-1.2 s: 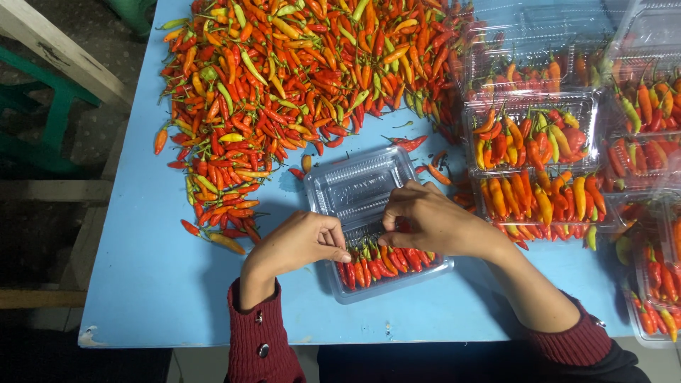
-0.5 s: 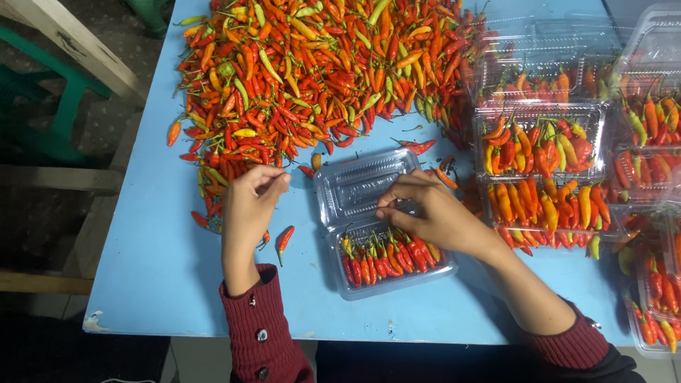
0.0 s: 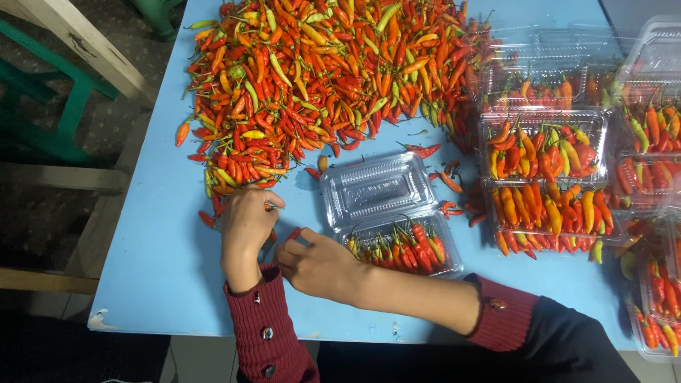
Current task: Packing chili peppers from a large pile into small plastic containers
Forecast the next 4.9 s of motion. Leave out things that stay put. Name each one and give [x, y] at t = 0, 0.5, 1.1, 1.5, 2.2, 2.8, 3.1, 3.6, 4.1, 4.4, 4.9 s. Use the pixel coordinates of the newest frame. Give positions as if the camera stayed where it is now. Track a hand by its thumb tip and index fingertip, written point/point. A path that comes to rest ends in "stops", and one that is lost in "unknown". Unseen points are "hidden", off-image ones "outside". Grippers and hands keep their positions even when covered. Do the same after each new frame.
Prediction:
red chili pepper: [293, 236] [353, 235] [438, 233] [438, 244] [441, 249] [441, 249] [441, 249] [441, 249] hidden hidden hidden
orange chili pepper: hidden hidden [381, 229] [393, 246] [400, 252] [395, 256] stops
left hand: [275, 213]/[284, 211] [290, 184]/[290, 183] [376, 211]/[375, 207] [392, 225]/[392, 223] [401, 229]/[404, 226] [404, 233]/[408, 226] [406, 239]/[412, 234] [381, 207]/[386, 204] [277, 181]/[265, 168] [265, 173]/[264, 174] [281, 159]/[281, 155]
right hand: [284, 265]/[291, 270] [307, 251]/[317, 259] [436, 220]/[429, 211] [432, 230]/[424, 222] [431, 225]/[427, 216] [430, 218]/[428, 215] [429, 218]/[425, 214] [421, 215]/[413, 208] [316, 177]/[316, 172] [298, 171]/[301, 162] [318, 165]/[315, 162]

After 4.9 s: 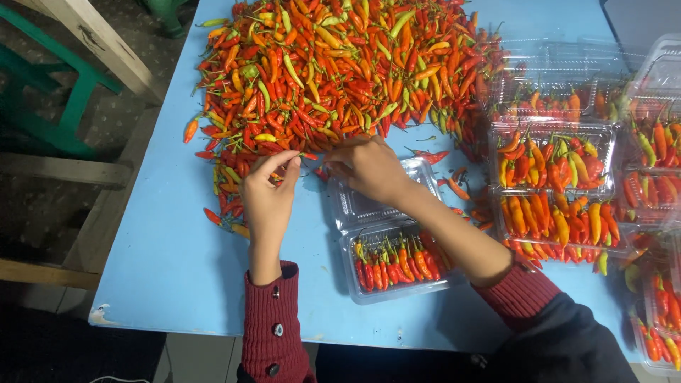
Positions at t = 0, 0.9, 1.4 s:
small red chili pepper: [310, 156] [382, 250] [377, 258]
left hand: [296, 159]/[296, 155] [389, 231]/[383, 231] [379, 243]/[379, 242]
right hand: [331, 166]/[328, 163] [412, 252]/[407, 249] [408, 252]/[400, 242]

